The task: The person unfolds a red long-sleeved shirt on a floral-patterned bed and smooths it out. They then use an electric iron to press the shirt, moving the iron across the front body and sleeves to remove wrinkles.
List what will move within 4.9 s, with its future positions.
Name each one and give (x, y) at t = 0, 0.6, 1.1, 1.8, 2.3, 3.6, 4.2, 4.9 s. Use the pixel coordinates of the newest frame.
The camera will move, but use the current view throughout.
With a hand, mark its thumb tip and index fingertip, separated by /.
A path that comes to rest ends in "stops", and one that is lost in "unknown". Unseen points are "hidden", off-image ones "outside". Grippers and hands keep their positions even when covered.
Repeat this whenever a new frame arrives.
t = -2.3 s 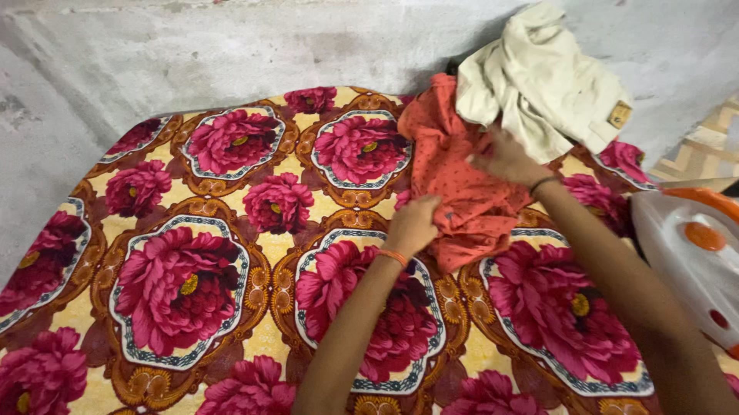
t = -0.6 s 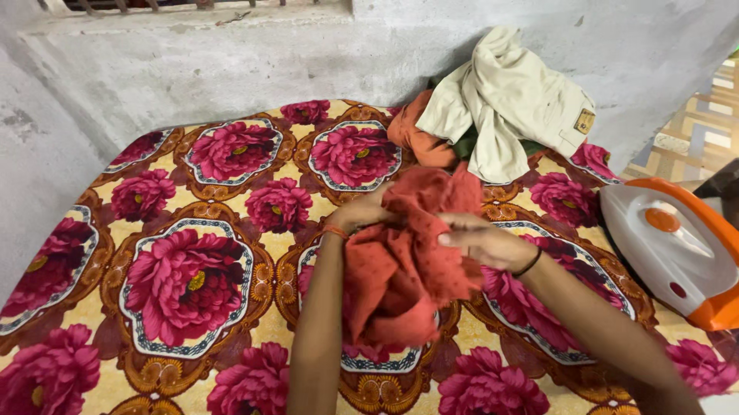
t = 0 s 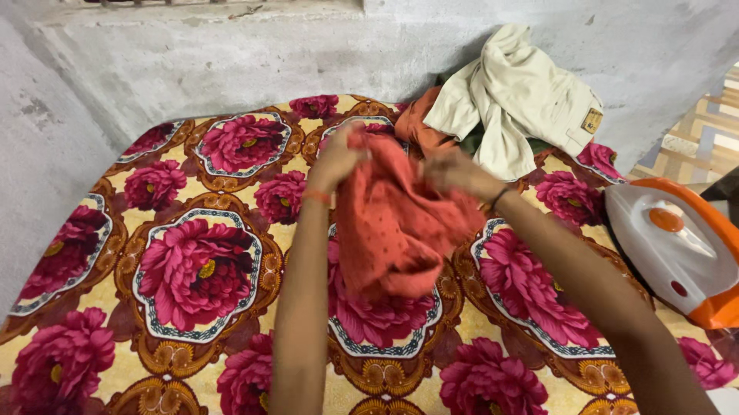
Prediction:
red dotted long-sleeved shirt: (395, 219) (343, 207) (370, 251) (366, 304) (408, 257) (371, 223) (371, 253) (426, 268)
left hand: (370, 154)/(364, 121) (237, 184)/(247, 167) (322, 251)/(319, 227) (362, 268)/(375, 253) (370, 226)/(373, 216) (316, 150)/(283, 127) (349, 307)/(315, 331) (315, 321)/(307, 329)
right hand: (431, 178)/(424, 172) (530, 153)/(527, 158) (411, 260)/(397, 227) (406, 228)/(405, 193) (524, 124)/(527, 112) (421, 142)/(433, 100) (420, 283)/(418, 254) (603, 311)/(589, 291)

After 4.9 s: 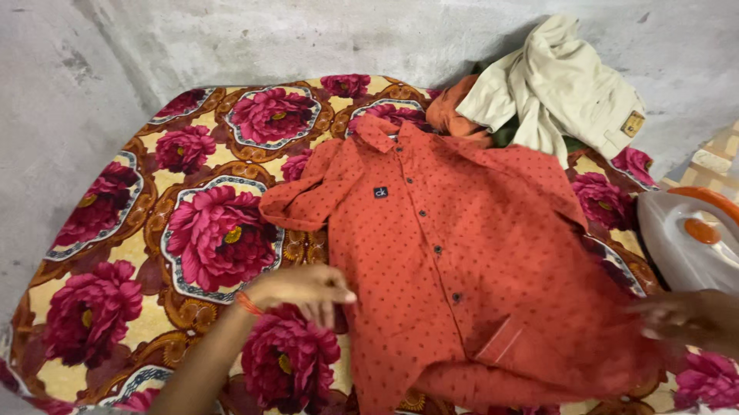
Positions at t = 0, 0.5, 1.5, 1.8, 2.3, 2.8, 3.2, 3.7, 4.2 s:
red dotted long-sleeved shirt: (450, 254) (437, 250) (435, 227) (435, 229) (431, 239) (423, 225) (414, 215) (416, 220) (424, 244)
left hand: (348, 295)/(337, 302) (298, 173)/(261, 167) (53, 240)/(48, 270) (27, 262)/outside (248, 135)/(235, 128) (329, 143)/(308, 130) (310, 134)/(303, 129) (335, 142)/(312, 121) (362, 270)/(348, 234)
right hand: (640, 309)/(624, 289) (417, 228)/(407, 206) (320, 207)/(319, 177) (319, 207)/(318, 178) (375, 163)/(374, 151) (421, 126)/(425, 124) (407, 115)/(416, 114) (391, 155)/(397, 125) (486, 275)/(477, 243)

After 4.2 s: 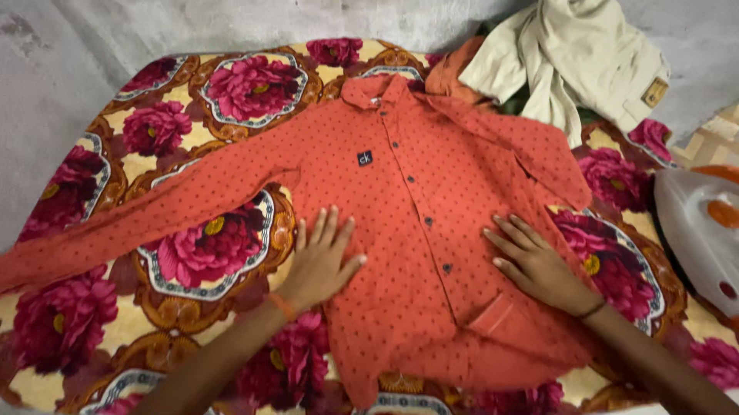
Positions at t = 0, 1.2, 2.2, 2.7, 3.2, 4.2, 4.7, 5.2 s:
red dotted long-sleeved shirt: (430, 231) (441, 252) (420, 263) (407, 255) (411, 240) (407, 226) stops
cream trousers: (572, 63) (572, 63) (572, 63) (572, 63) (572, 63) (573, 41) (568, 42) (556, 48)
left hand: (363, 257)/(348, 218) (367, 345)/(364, 306) (388, 302)/(372, 278) (476, 354)/(495, 349) (435, 169)/(416, 144) (435, 164)/(416, 139) stops
right hand: (495, 264)/(487, 229) (580, 290)/(561, 279) (602, 235)/(607, 221) (547, 194)/(588, 175) (682, 78)/(732, 26) (488, 87)/(501, 88) (459, 79)/(464, 77) (409, 106)/(422, 88)

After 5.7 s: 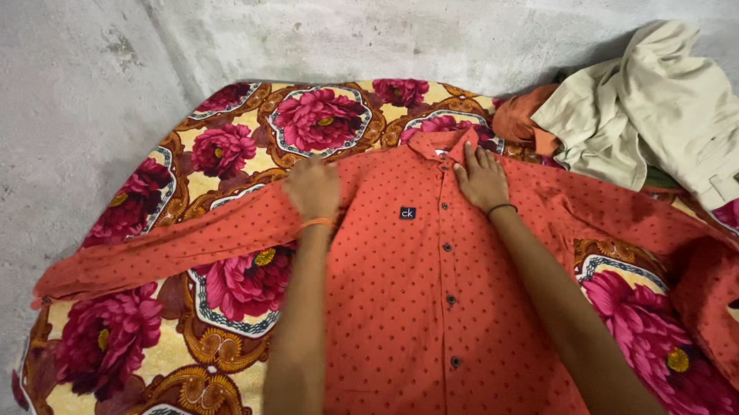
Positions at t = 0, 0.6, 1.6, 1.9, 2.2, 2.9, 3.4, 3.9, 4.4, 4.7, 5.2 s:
red dotted long-sleeved shirt: (445, 282) (446, 287) (441, 284) (434, 286) (434, 286) (434, 286) (434, 286) (434, 286) (434, 286) (434, 286) (421, 285)
left hand: (331, 164)/(317, 162) (297, 182)/(277, 178) (273, 163)/(249, 170) (305, 152)/(295, 156) (443, 165)/(421, 145) (409, 198)/(386, 174) (397, 211)/(372, 184) (314, 199)/(283, 185) (331, 201)/(302, 180) (469, 218)/(440, 191) (606, 262)/(577, 222)
right hand: (456, 166)/(471, 143) (453, 168)/(463, 146) (453, 168)/(462, 145) (451, 166)/(461, 144) (453, 166)/(463, 142) (449, 168)/(462, 145) (425, 226)/(436, 194) (428, 232)/(438, 200) (429, 230)/(443, 196) (464, 248)/(473, 216) (715, 340)/outside

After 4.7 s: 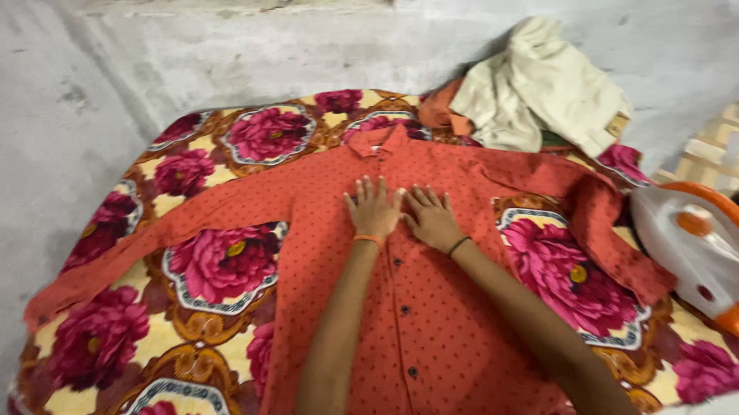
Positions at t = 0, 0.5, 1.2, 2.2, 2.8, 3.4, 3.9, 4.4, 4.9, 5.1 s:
red dotted long-sleeved shirt: (398, 277) (385, 268) (389, 267) (396, 271) (396, 271) (390, 272) (385, 266) (389, 260) (392, 269) (392, 269)
orange and white electric iron: (693, 251) (693, 251) (693, 251) (693, 273) (582, 254) (458, 254) stops
left hand: (401, 190)/(377, 174) (512, 207)/(487, 181) (511, 207)/(489, 181) (470, 209)/(449, 188) (439, 200)/(421, 188) (423, 193)/(421, 191) stops
right hand: (402, 216)/(406, 190) (588, 245)/(614, 209) (680, 166)/(678, 144) outside/(730, 230) (607, 221)/(598, 185) (553, 195)/(552, 176) (588, 188)/(584, 182) (573, 173)/(577, 172) (501, 178)/(523, 159) (479, 207)/(485, 175)

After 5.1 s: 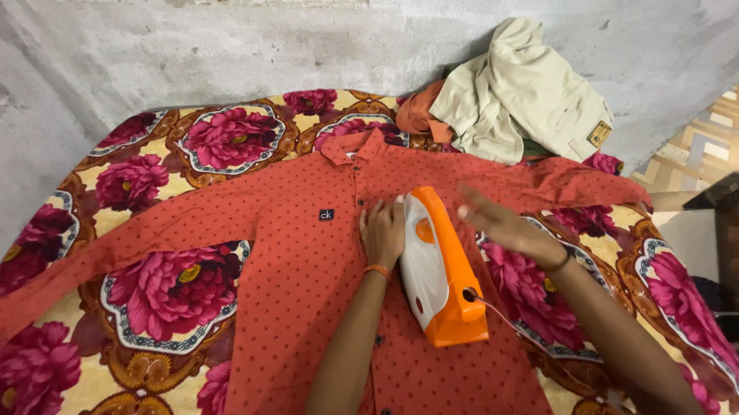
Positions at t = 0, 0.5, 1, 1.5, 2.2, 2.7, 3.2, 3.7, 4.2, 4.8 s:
orange and white electric iron: (440, 267) (439, 257) (443, 205) (444, 254) (425, 243) (412, 192) (448, 268) (434, 192) (457, 222) (444, 209)
left hand: (401, 203)/(401, 200) (384, 214)/(368, 194) (383, 222)/(365, 200) (372, 213)/(360, 198) (367, 210)/(353, 187) stops
right hand: (464, 220)/(469, 185) (438, 250)/(454, 202) (437, 189)/(445, 143) (442, 244)/(433, 188) (417, 234)/(404, 182) (405, 172)/(403, 135) (440, 254)/(423, 203) (426, 172)/(424, 132) (448, 205)/(443, 162) (434, 192)/(428, 151)

